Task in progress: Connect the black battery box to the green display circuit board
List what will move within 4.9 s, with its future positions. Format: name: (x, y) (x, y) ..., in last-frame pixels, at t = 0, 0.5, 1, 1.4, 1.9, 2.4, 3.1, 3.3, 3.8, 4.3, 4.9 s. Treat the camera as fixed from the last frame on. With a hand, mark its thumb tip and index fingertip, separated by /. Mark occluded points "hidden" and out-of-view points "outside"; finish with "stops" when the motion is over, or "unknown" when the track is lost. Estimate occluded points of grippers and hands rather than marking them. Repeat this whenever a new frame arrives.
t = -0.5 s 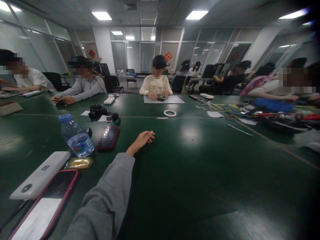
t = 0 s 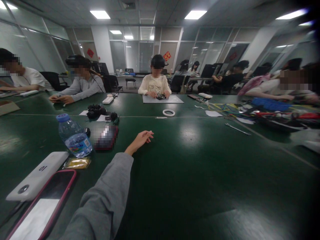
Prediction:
green circuit board with display: hidden (211, 132) (156, 135) (157, 135) (156, 135) (155, 134) (157, 136) (155, 136) (156, 136) hidden hidden
black plastic box: hidden (207, 135) (155, 138) (156, 138) (156, 138) (156, 138) (157, 137) (156, 134) (157, 133) (156, 134) (153, 137)
left hand: (151, 132)/(154, 134) (149, 131)/(151, 131) (148, 131)/(149, 129) stops

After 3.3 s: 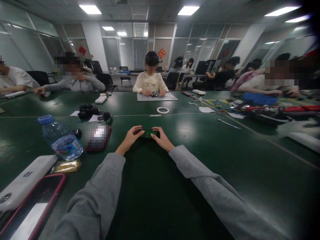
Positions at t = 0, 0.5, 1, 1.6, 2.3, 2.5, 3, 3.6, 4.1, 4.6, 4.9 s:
black plastic box: (148, 132) (149, 132) (148, 132) (144, 136) (145, 134) (145, 134) (159, 122) (158, 129) stops
left hand: (143, 132)/(142, 126) (143, 132)/(142, 126) (142, 132)/(141, 127) (142, 130)/(141, 126) (138, 128)/(140, 125) (138, 128)/(140, 126) (133, 125)/(139, 125) (135, 126)/(139, 126) (137, 127)/(141, 126) (140, 129)/(142, 127) (142, 132)/(142, 128)
right hand: (152, 134)/(153, 128) (153, 136)/(151, 129) (153, 137)/(150, 129) (148, 144)/(145, 137) (147, 142)/(147, 130) (147, 142)/(148, 130) (159, 131)/(163, 119) (161, 130)/(163, 122) (147, 143)/(143, 133) (148, 140)/(147, 131) (150, 137)/(150, 131)

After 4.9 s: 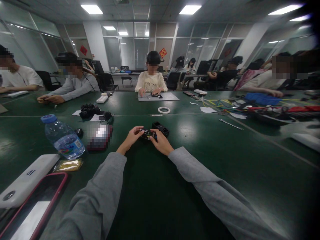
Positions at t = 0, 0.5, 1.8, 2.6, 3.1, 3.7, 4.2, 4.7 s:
left hand: (143, 132)/(144, 127) (145, 132)/(145, 130) (145, 135)/(143, 128) (145, 138)/(144, 128) (144, 134)/(143, 129) (144, 133)/(143, 129) (145, 137)/(144, 127) (145, 140)/(144, 127)

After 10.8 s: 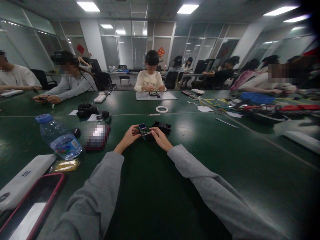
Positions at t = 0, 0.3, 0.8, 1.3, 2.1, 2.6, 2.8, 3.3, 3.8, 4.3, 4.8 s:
right hand: (152, 132)/(150, 129) (152, 132)/(150, 130) (151, 133)/(150, 130) (149, 134)/(148, 131) (149, 136)/(147, 131) (147, 137)/(146, 130) (145, 140)/(146, 130) (145, 142)/(146, 131) stops

